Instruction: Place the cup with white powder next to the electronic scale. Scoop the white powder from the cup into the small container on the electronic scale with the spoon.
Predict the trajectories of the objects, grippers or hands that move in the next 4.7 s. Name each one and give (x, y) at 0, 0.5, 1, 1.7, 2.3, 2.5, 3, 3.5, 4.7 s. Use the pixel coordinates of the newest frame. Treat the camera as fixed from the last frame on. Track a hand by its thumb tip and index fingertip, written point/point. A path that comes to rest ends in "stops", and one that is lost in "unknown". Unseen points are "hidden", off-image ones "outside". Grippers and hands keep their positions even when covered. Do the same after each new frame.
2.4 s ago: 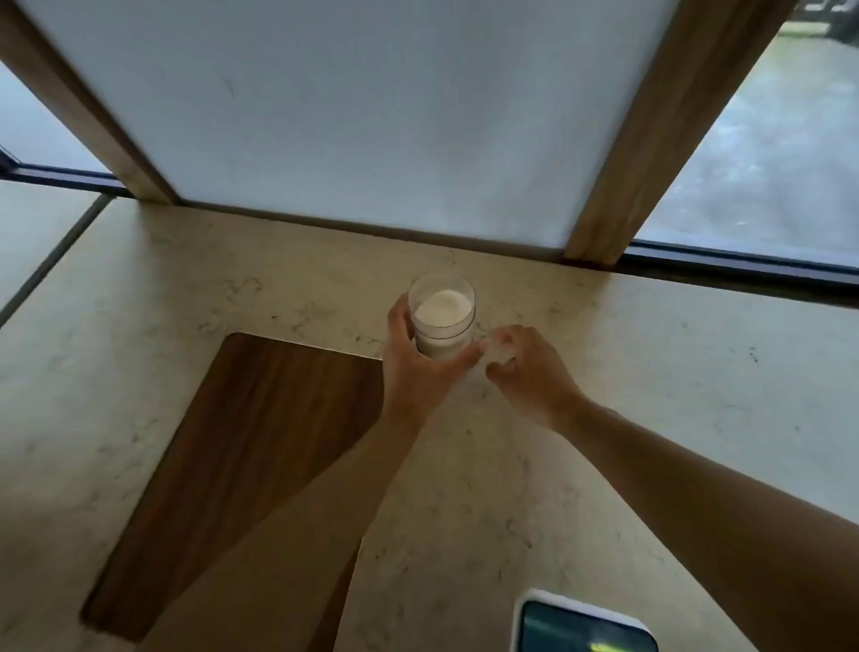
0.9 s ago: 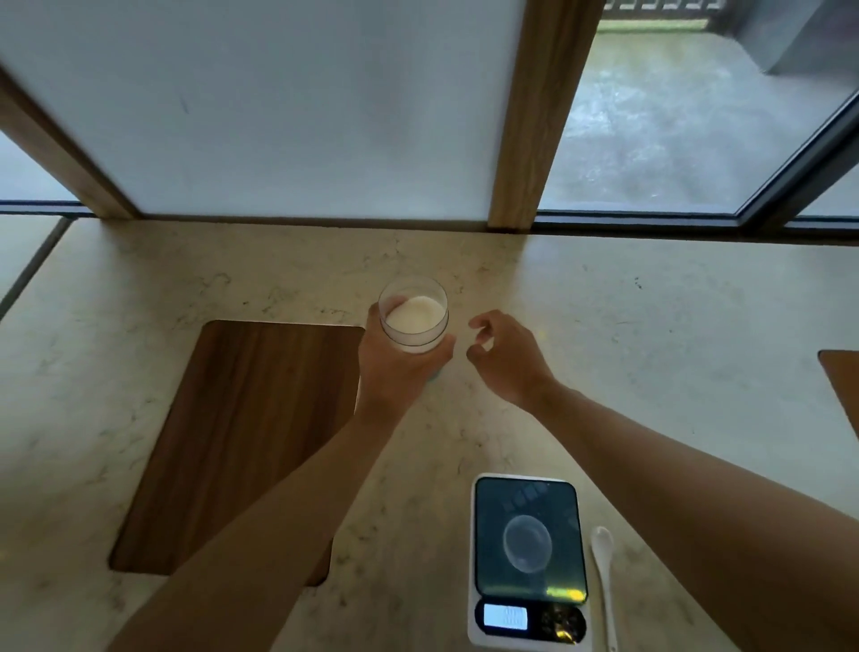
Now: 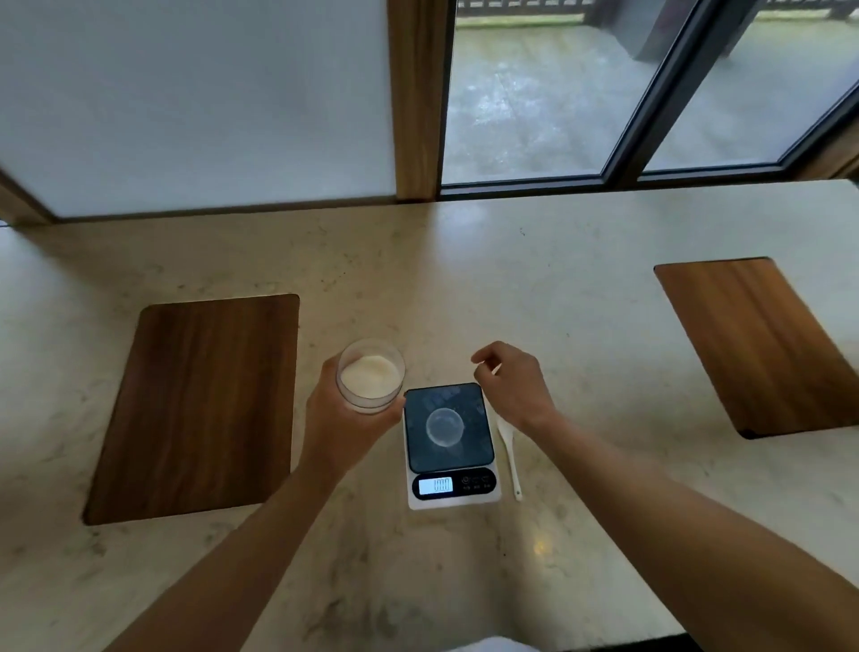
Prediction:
clear cup with blue base holding white powder: (370, 380) (385, 399) (393, 412) (392, 421) (385, 429) (385, 430) (395, 434) (399, 440) (383, 437)
white plastic spoon: (510, 453) (510, 453) (509, 450) (501, 397) (423, 410) (421, 416) (427, 423) (430, 430) (445, 403)
left hand: (407, 398)/(363, 349) (420, 421)/(378, 369) (429, 434)/(386, 378) (425, 444)/(387, 389) (417, 451)/(380, 397) (415, 453)/(377, 400) (419, 459)/(390, 404) (422, 468)/(393, 409) (415, 461)/(375, 405)
right hand: (482, 364)/(473, 360) (514, 446)/(516, 446) (510, 481)/(522, 497) (499, 425)/(501, 438) (452, 412)/(452, 414) (443, 413)/(448, 418) (440, 407)/(454, 431) (442, 415)/(450, 443) (479, 387)/(479, 418)

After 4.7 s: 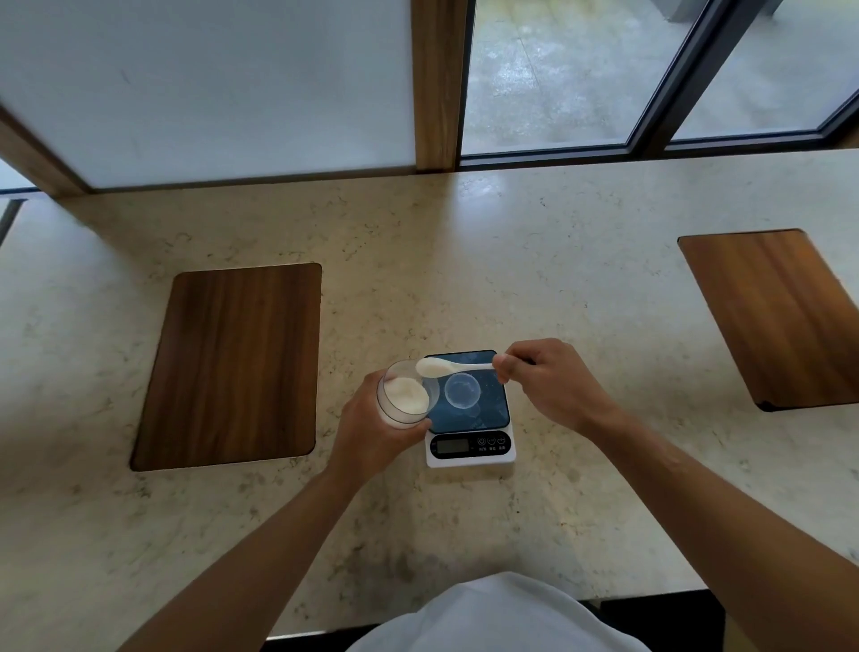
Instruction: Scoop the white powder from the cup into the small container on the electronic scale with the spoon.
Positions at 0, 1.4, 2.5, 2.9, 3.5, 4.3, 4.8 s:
clear cup with blue base holding white powder: (405, 398) (400, 404) (404, 405) (406, 407) (415, 408) (427, 423) (428, 419)
white plastic spoon: (466, 367) (489, 389) (490, 385) (490, 370) (441, 394) (449, 409) (453, 406)
left hand: (435, 421)/(398, 368) (428, 430)/(393, 377) (431, 431)/(398, 378) (434, 433)/(401, 379) (441, 436)/(410, 385) (447, 450)/(431, 401) (449, 449)/(428, 391)
right hand: (499, 351)/(498, 380) (508, 374)/(510, 400) (502, 381)/(511, 393) (512, 364)/(514, 378) (454, 392)/(463, 399) (461, 390)/(469, 409) (463, 387)/(466, 410)

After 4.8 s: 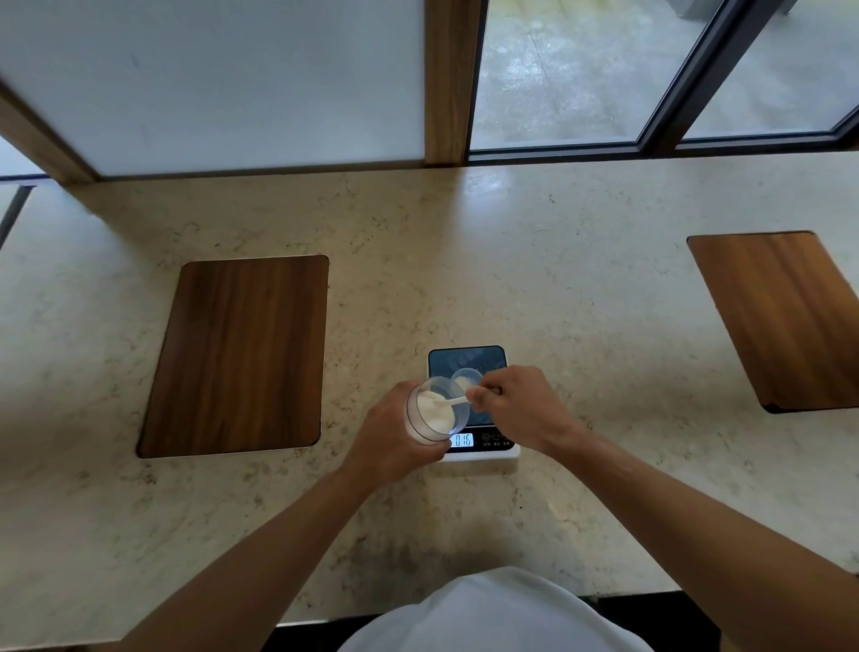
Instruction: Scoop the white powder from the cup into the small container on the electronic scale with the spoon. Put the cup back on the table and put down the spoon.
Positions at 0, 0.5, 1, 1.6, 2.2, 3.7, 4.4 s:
clear cup with blue base holding white powder: (434, 413) (430, 406) (423, 401) (409, 397) (406, 397) (409, 394) (406, 342)
white plastic spoon: (459, 401) (464, 395) (472, 382) (496, 378) (498, 383) (504, 376) (486, 325)
left hand: (454, 443)/(435, 385) (455, 435)/(427, 378) (449, 428)/(422, 375) (434, 424)/(401, 372) (433, 425)/(399, 370) (436, 423)/(404, 369) (436, 364)/(397, 318)
right hand: (470, 382)/(472, 405) (481, 376)/(478, 398) (497, 365)/(498, 392) (522, 365)/(522, 393) (521, 371)/(519, 395) (521, 376)/(525, 383) (497, 341)/(480, 345)

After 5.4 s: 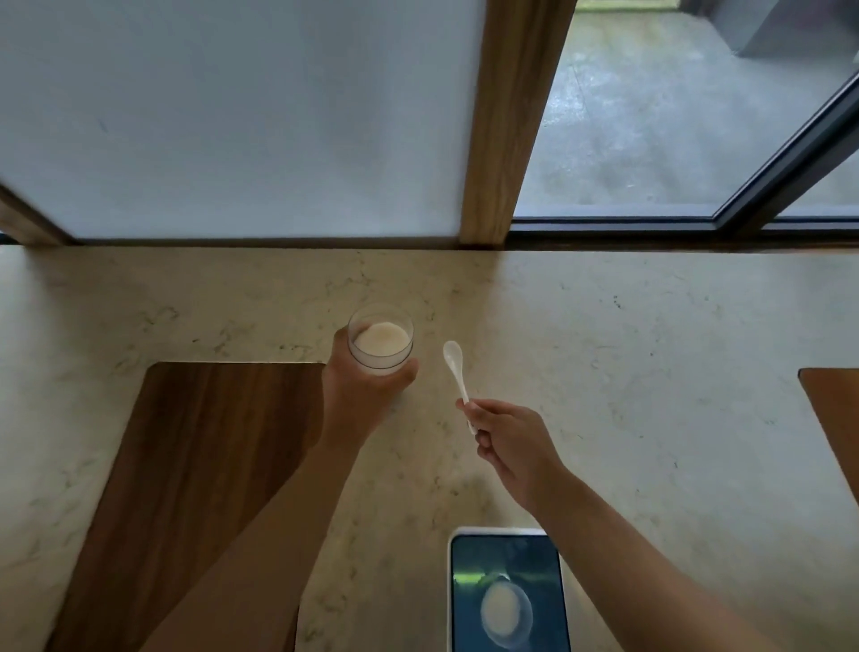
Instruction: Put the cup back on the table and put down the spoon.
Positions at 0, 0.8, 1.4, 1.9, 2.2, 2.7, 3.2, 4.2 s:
clear cup with blue base holding white powder: (381, 344) (363, 306) (361, 311) (364, 320) stops
white plastic spoon: (462, 384) (445, 365) (443, 366) (487, 403) (549, 478) (608, 623) (596, 640) (594, 642)
left hand: (418, 362)/(370, 325) (399, 311)/(352, 280) (402, 321)/(342, 281) (393, 368)/(320, 311) (414, 459)/(329, 382) (480, 595)/(403, 490) outside/(422, 540) outside/(419, 550)
right hand: (466, 407)/(456, 409) (453, 385)/(442, 386) (452, 390)/(441, 390) (492, 426)/(485, 422) (555, 504)/(549, 497) (607, 640)/(607, 641) outside outside

